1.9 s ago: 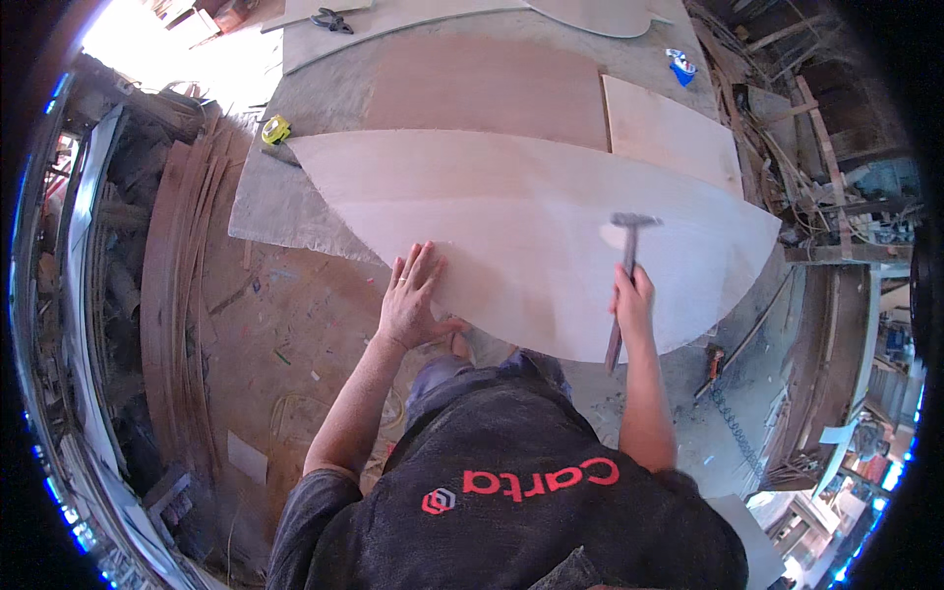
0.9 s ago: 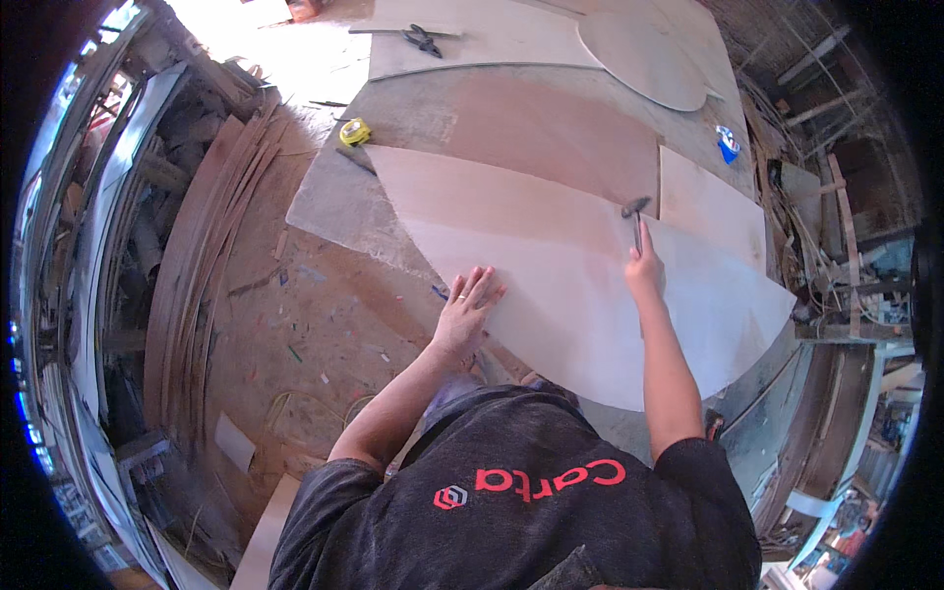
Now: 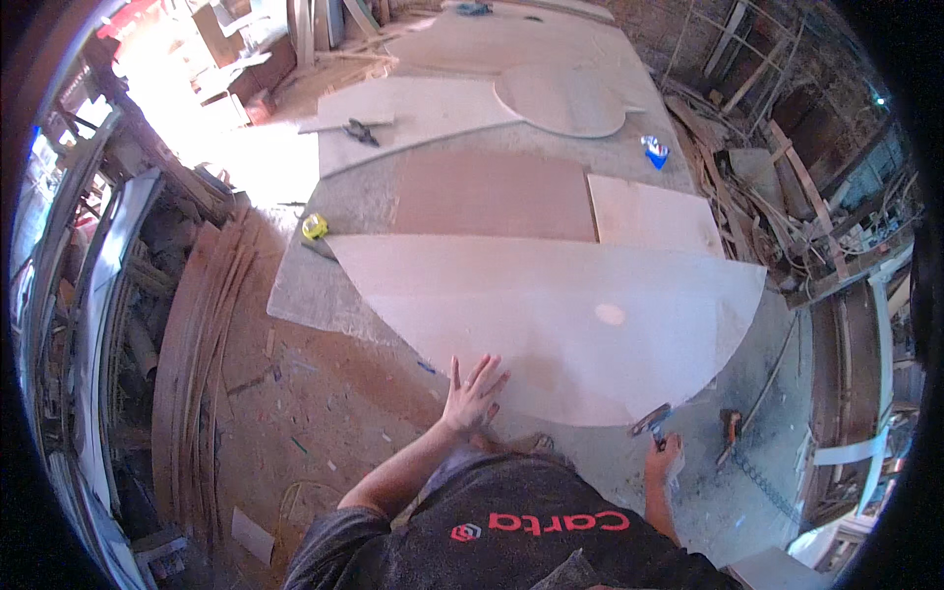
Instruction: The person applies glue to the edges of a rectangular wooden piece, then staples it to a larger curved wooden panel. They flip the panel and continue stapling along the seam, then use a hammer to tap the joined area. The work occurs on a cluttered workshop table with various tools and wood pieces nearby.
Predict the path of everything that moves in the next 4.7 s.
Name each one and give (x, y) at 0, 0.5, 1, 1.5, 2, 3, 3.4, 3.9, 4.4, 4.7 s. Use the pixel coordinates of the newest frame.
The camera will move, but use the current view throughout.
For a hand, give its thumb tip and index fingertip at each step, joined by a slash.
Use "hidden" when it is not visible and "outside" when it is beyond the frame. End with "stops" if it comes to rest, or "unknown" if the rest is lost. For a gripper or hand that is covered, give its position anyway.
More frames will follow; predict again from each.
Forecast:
dark-handled steel hammer: (658, 438) (623, 424) (623, 412) (649, 428) (673, 465) hidden hidden hidden (658, 98) (599, 141)
curved plywood panel with two attached rectangular pieces: (546, 285) (558, 284) (559, 271) (556, 289) (576, 327) (642, 196) (622, 248) (587, 263) (549, 276) (528, 298)
left hand: (493, 407)/(508, 371) (491, 393)/(482, 394) (502, 374)/(504, 367) (541, 407)/(544, 401) (523, 456)/(526, 450) (441, 452)/(454, 447) (446, 426)/(467, 419) (458, 398)/(483, 385) (469, 428)/(480, 421) (472, 458)/(472, 451)
right hand: (649, 436)/(660, 441) (616, 429)/(625, 405) (629, 403)/(618, 385) (659, 421)/(654, 404) (677, 451)/(686, 437) unknown

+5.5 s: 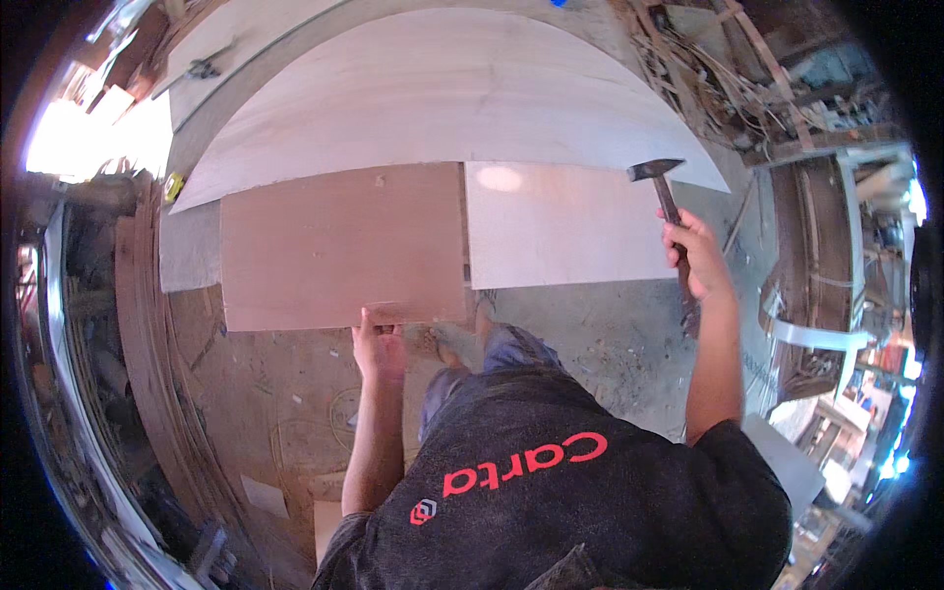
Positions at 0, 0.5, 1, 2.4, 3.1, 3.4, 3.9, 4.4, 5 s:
dark-handled steel hammer: (671, 218) (668, 270) (658, 243) (661, 191) (616, 185) (621, 181) (612, 187) (601, 188) (595, 171)
left hand: (367, 313)/(368, 304) (494, 319)/(484, 308) (564, 267)/(547, 225) (552, 225)/(538, 186) (555, 222)/(538, 183) (557, 222)/(540, 183) (552, 226)/(533, 187) (496, 253)/(459, 201) (482, 277)/(462, 204)
right hand: (664, 218)/(656, 213) (655, 269)/(659, 270) (647, 249)/(654, 245) (652, 208)/(658, 185) (623, 204)/(624, 176) (625, 200)/(628, 170) (615, 202)/(616, 175) (602, 205)/(605, 176) (597, 190)/(602, 158)

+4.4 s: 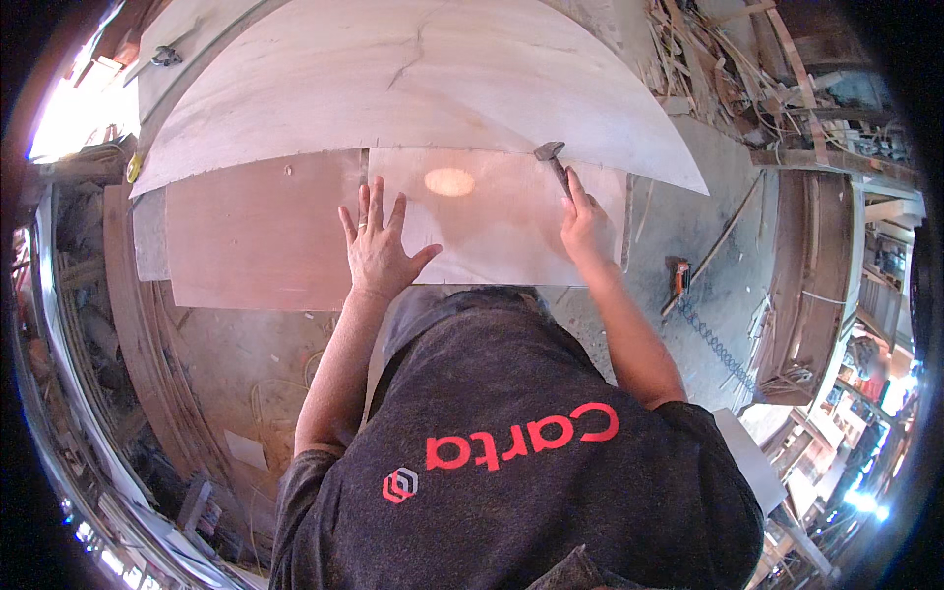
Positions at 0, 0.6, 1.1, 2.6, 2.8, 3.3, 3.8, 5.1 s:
dark-handled steel hammer: (565, 181) (553, 166) (523, 165) (471, 163) (462, 160) (429, 159) (437, 159) (432, 168)
curved plywood panel with two attached rectangular pieces: (413, 106) (413, 106) (413, 106) (413, 106) (413, 106) (413, 106) (413, 106) (380, 114)
left hand: (436, 249)/(399, 192) (422, 272)/(404, 195) (426, 270)/(408, 193) (433, 275)/(416, 195) (430, 261)/(414, 188) (429, 258)/(416, 188) (429, 260)/(408, 197) (318, 297)/(331, 298)
right hand: (565, 200)/(571, 168) (555, 188)/(564, 152) (529, 186)/(531, 147) (485, 190)/(469, 150) (481, 185)/(465, 147) (453, 180)/(432, 145) (449, 180)/(438, 141) (436, 187)/(436, 162)

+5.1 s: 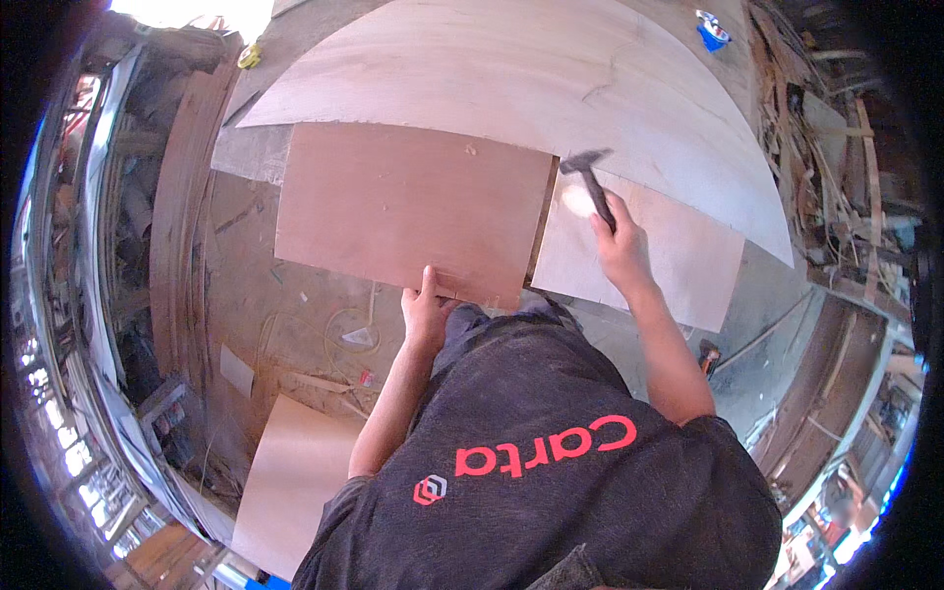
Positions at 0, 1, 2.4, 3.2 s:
dark-handled steel hammer: (597, 198) (569, 177) (483, 148) (428, 135)
left hand: (429, 266)/(435, 271) (372, 224)/(354, 163) unknown
right hand: (595, 216)/(602, 194) (562, 194)/(581, 172) (484, 167)/(492, 135) (429, 154)/(433, 123)

